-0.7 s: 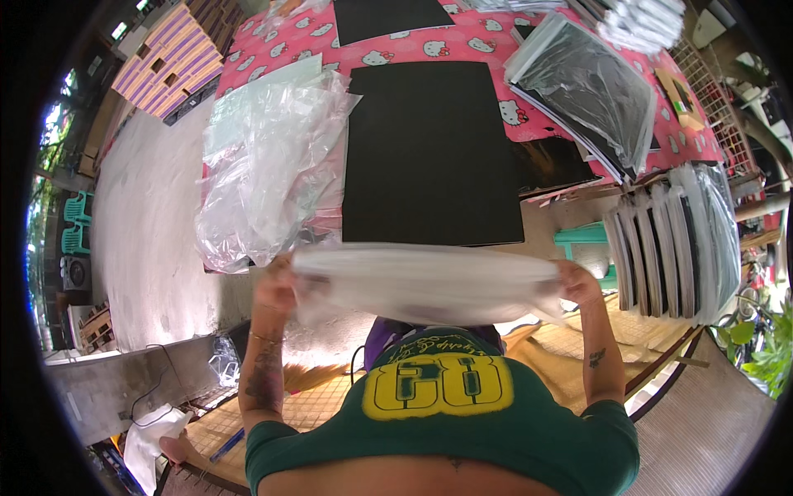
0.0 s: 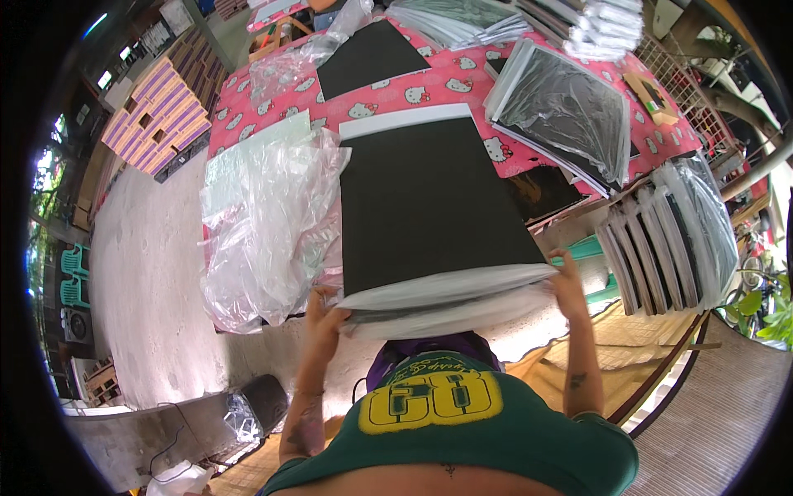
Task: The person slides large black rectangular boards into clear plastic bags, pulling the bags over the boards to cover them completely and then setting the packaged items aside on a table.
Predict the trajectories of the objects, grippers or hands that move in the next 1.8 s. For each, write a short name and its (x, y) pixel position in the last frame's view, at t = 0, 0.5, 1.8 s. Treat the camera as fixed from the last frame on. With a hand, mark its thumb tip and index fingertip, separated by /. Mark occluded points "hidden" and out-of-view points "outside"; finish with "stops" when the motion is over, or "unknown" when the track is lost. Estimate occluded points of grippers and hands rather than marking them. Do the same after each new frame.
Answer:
clear plastic bag: (446, 301) (414, 48) (416, 150)
large black board with white back: (431, 202) (415, 81) (409, 150)
left hand: (346, 311)/(349, 302) (270, 99)/(281, 89) (323, 155)/(319, 143)
right hand: (551, 275)/(547, 258) (564, 81)/(549, 74) (509, 151)/(506, 142)

